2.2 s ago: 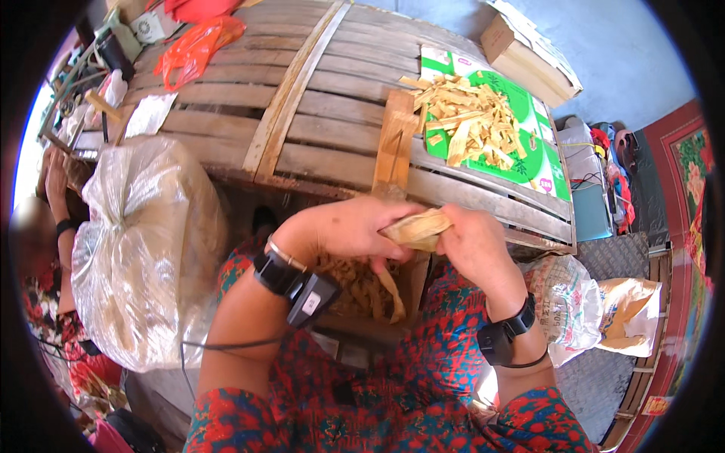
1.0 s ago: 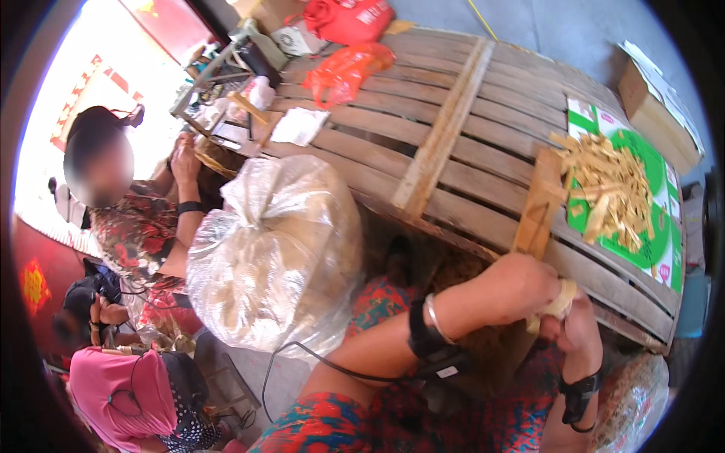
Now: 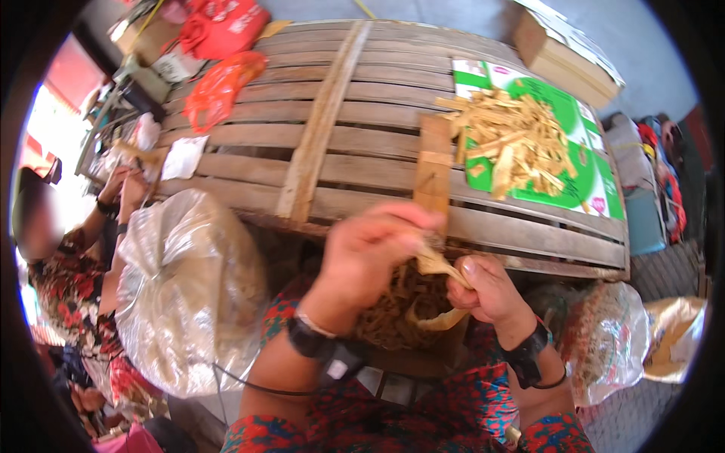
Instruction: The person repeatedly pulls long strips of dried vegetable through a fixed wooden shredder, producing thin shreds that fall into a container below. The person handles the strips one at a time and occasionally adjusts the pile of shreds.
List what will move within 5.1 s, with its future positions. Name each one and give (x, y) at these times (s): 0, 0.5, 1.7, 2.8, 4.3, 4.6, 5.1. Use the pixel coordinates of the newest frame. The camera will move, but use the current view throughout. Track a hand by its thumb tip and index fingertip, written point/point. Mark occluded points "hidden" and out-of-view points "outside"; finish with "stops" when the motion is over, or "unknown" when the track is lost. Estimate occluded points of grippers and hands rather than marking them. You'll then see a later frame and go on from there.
long pale yellow dried strip: (442, 267) (429, 252) (434, 284) (427, 248) (423, 262) (417, 276) (416, 254)
left hand: (416, 241)/(424, 239) (414, 243)/(407, 238) (446, 284)/(449, 267) (412, 237)/(406, 236) (430, 265)/(435, 250) (418, 268)/(427, 265) (419, 248)/(420, 241)
right hand: (467, 259)/(457, 294) (449, 246)/(449, 264) (421, 267)/(416, 270) (446, 246)/(447, 258) (446, 250)/(438, 256) (420, 268)/(424, 271) (434, 254)/(431, 289)

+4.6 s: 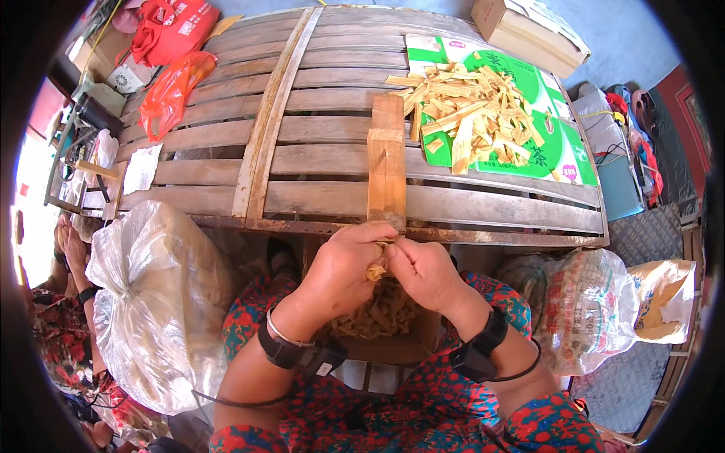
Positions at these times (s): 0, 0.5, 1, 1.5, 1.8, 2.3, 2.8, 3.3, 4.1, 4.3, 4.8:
long pale yellow dried strip: (378, 263) (373, 240) (381, 199) (376, 272) (389, 260) (380, 253) (371, 242) (385, 245) (399, 291) (393, 271) (379, 243)
left hand: (378, 255)/(387, 250) (374, 233)/(377, 226) (363, 195)/(360, 196) (397, 245)/(401, 259) (402, 269)/(414, 250) (381, 256)/(389, 237) (357, 227)/(356, 220) (370, 240)/(363, 235) (416, 280)/(415, 292) (415, 277)/(419, 272) (387, 248)/(385, 232)
right hand: (380, 254)/(387, 257) (393, 238)/(395, 275) (398, 196)/(415, 194) (391, 244)/(384, 236) (394, 244)/(387, 259) (392, 246)/(390, 250) (405, 238)/(401, 284) (401, 238)/(406, 245) (397, 243)/(392, 240) (396, 231)/(397, 248) (399, 235)/(391, 240)

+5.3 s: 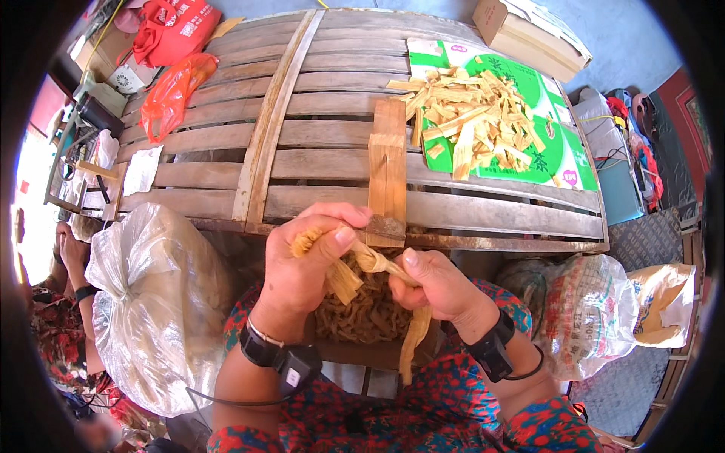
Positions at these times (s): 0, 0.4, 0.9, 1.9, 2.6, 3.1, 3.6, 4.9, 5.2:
long pale yellow dried strip: (369, 259) (379, 258) (361, 216) (385, 268) (381, 270) (360, 236) (369, 218) hidden hidden
left hand: (348, 230)/(355, 233) (374, 242)/(368, 240) (361, 192)/(359, 189) (393, 273)/(396, 257) (381, 263)/(392, 256) (365, 237)/(363, 225) (361, 210)/(357, 203) (383, 272)/(375, 252) (411, 252)/(374, 263)
right hand: (403, 250)/(395, 294) (391, 251)/(391, 266) (403, 199)/(413, 194) (381, 270)/(373, 273) (386, 258)/(393, 265) (395, 244)/(396, 271) (402, 218)/(403, 220) (390, 311)/(393, 309) (358, 313)/(356, 305)

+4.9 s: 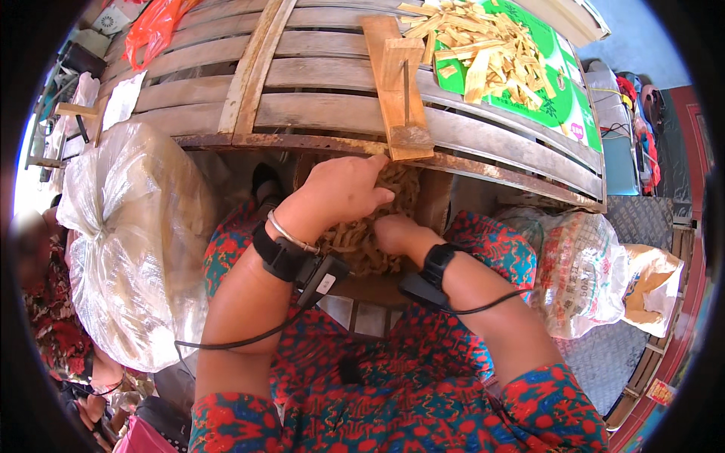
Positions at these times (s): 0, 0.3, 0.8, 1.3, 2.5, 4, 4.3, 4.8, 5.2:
long pale yellow dried strip: hidden hidden hidden (453, 230) (538, 367) hidden (471, 181) (458, 160) (444, 181)
left hand: (384, 192)/(376, 170) (417, 172)/(373, 182) (395, 155)/(394, 167) (386, 193)/(371, 197) (327, 161)/(327, 146) (470, 208)/(469, 220) (456, 205)/(443, 190) (440, 168)/(441, 152) (440, 168)/(439, 177)
right hand: (383, 241)/(385, 240) (348, 243)/(346, 235) (355, 253)/(364, 244) (497, 272)/(477, 251) outside/(548, 451) (444, 197)/(467, 201) (463, 156)/(461, 175) (479, 148)/(466, 155) (451, 164)/(438, 197)

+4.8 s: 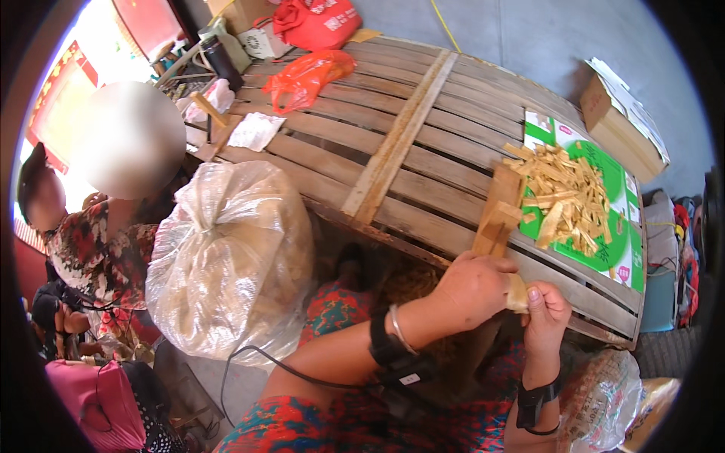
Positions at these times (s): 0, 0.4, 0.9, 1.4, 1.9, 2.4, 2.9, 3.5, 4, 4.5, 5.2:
long pale yellow dried strip: (517, 293) (502, 307) (477, 282) (481, 257) (492, 347) (481, 300) (475, 299) (479, 273) (463, 315) (485, 314) (477, 303)
left hand: (503, 297)/(507, 285) (503, 298)/(501, 304) (483, 297)/(488, 278) (470, 239)/(462, 239) (486, 352)/(472, 359) (487, 306)/(502, 290) (474, 283)/(478, 286) (468, 258)/(470, 254) (478, 274)/(481, 289) (479, 313)/(487, 303) (475, 294)/(481, 292)
right hand: (534, 286)/(524, 290) (511, 296)/(495, 318) (495, 285)/(484, 308) (498, 256)/(509, 261) (502, 303)/(509, 307) (486, 287)/(478, 291) (488, 290)/(473, 318) (498, 273)/(499, 277) (474, 292)/(483, 298) (470, 311)/(469, 315) (483, 293)/(472, 314)

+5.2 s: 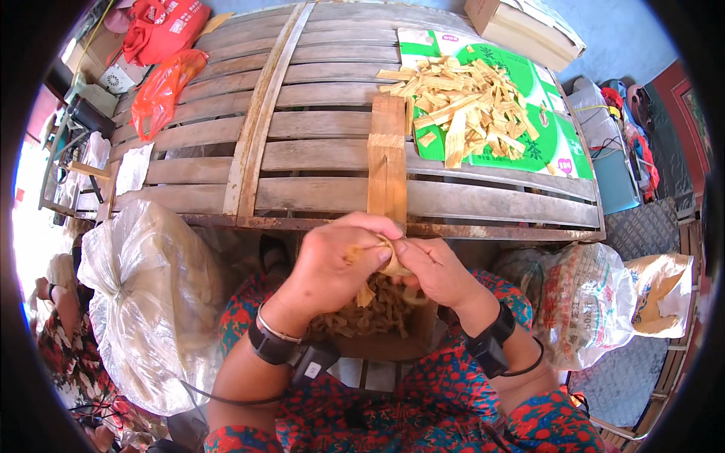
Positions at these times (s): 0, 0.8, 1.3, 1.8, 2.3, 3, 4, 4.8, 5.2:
long pale yellow dried strip: (390, 260) (384, 208) (377, 281) (385, 261) (383, 259) (383, 219) (392, 262) (376, 250) (382, 248)
left hand: (381, 253)/(386, 248) (364, 205)/(361, 210) (385, 258)/(384, 269) (391, 262)/(392, 246) (379, 256)/(382, 253) (365, 215)/(363, 210) (394, 273)/(407, 252) (343, 223)/(351, 222) (371, 237)/(365, 235)
right hand: (391, 247)/(393, 272) (404, 202)/(412, 205) (381, 255)/(392, 250) (380, 249)/(371, 251) (386, 251)/(389, 273) (402, 216)/(410, 215) (384, 268)/(384, 277) (410, 236)/(401, 279) (399, 239)/(399, 254)

